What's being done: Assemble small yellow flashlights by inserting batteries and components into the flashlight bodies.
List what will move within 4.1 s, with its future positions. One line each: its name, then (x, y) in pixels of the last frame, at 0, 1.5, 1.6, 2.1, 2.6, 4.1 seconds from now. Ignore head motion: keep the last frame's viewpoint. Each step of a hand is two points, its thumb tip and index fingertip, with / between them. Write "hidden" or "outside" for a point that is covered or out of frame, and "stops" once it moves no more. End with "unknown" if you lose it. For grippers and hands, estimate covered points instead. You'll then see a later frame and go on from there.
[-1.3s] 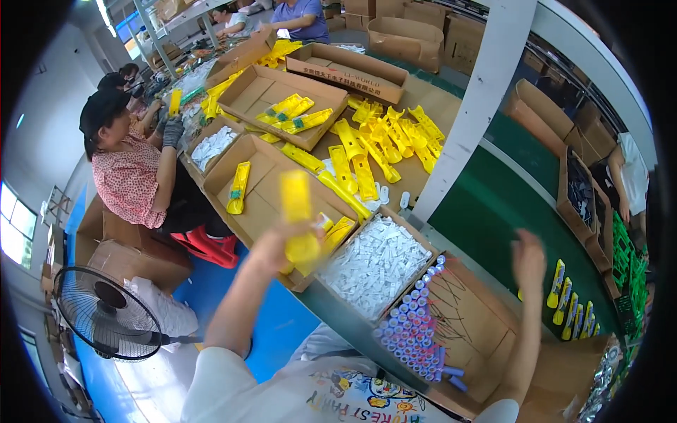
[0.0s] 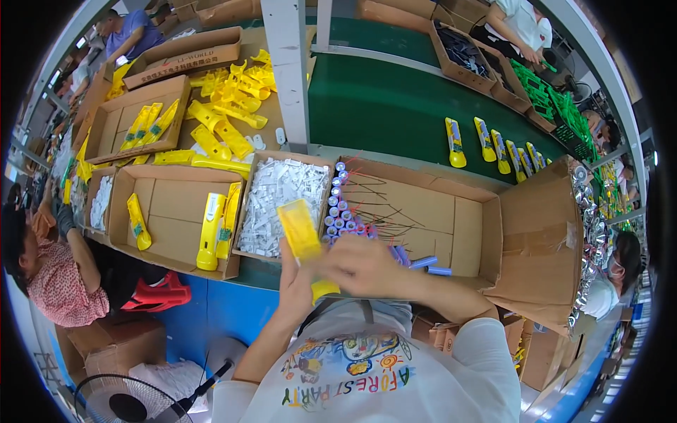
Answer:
yellow flashlight body: (306, 245) (265, 268) (280, 272) (292, 264) (454, 145) (464, 145)
yellow flashlight body: (210, 231) (210, 231) (210, 231) (210, 231) (213, 217) (311, 235)
purple battery with wires: hidden (247, 262) (264, 264) (282, 260) (452, 136) (461, 143)
small white plastic piece: hidden (295, 208) (287, 209) (288, 226) hidden hidden
left hand: (312, 260)/(303, 229) (271, 260)/(269, 242) (286, 262)/(280, 241) (303, 262)/(290, 235) (215, 235)/(205, 226) (314, 247)/(315, 226)
right hand: (333, 256)/(333, 249) (297, 215)/(293, 207) (299, 219)/(296, 210) (298, 226)/(296, 211) (460, 114)/(458, 109) (359, 177)/(356, 169)

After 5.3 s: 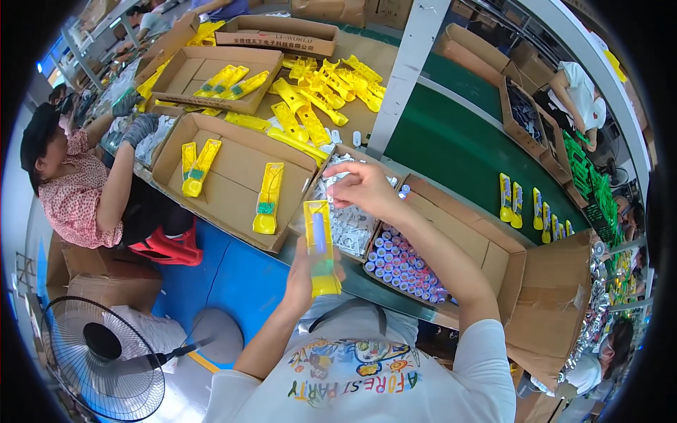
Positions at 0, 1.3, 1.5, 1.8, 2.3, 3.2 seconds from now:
yellow flashlight body: (320, 247) (487, 196) (507, 187) stops
yellow flashlight body: (269, 198) (281, 178) (363, 212) (373, 226) (364, 226) (357, 230)
purple battery with wires: (318, 232) (486, 188) (508, 182) stops
left hand: (318, 255)/(323, 234) (288, 199)/(278, 177) (366, 246)/(355, 204) (372, 264)/(364, 220) (370, 268)/(359, 221) (361, 270)/(338, 218)
right hand: (330, 192)/(329, 188) (476, 164)/(475, 153) (388, 239)/(387, 228) (381, 259)/(384, 249) (389, 253)/(392, 248) (369, 255)/(376, 248)

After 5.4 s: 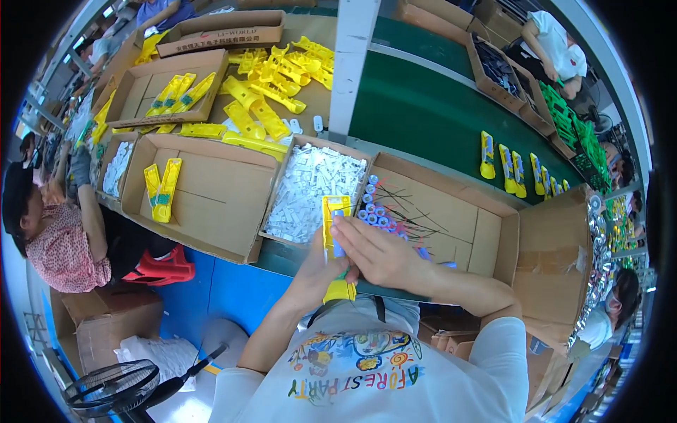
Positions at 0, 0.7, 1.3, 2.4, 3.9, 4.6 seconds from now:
yellow flashlight body: (338, 246) (286, 244) (331, 243) (365, 234) (493, 157) (493, 157)
yellow flashlight body: (166, 190) (166, 190) (166, 190) (166, 190) (349, 225) (355, 246)
purple battery with wires: (337, 236) (281, 231) (328, 225) (367, 222) (493, 151) (493, 151)
small white plastic piece: hidden (332, 188) (327, 197) (362, 200) hidden hidden
left hand: (344, 259)/(337, 219) (292, 239)/(285, 221) (334, 236)/(327, 215) (366, 238)/(366, 226) (351, 237)/(345, 201) (359, 253)/(356, 223)
right hand: (351, 256)/(339, 232) (329, 195)/(326, 190) (342, 194)/(339, 189) (370, 202)/(356, 191) (357, 233)/(357, 233) (370, 243)/(351, 228)

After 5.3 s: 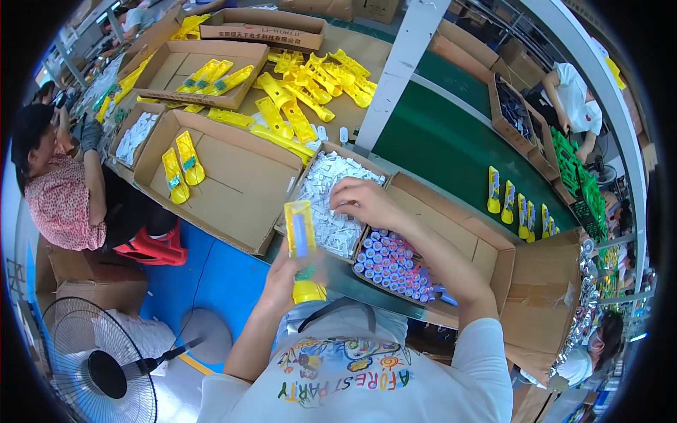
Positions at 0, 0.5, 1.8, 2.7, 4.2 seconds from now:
yellow flashlight body: (304, 252) (333, 253) (488, 185) stops
yellow flashlight body: (175, 176) (175, 176) (331, 232) (358, 246) (356, 262)
purple battery with wires: (299, 235) (336, 239) (489, 180) stops
left hand: (306, 262)/(307, 231) (343, 256)/(341, 243) (340, 245)/(342, 219) (353, 265)/(362, 248) (356, 272)/(360, 239)
right hand: (337, 213)/(335, 209) (345, 224)/(342, 202) (370, 270)/(362, 266) (365, 256)/(374, 253) (362, 271)/(352, 248)

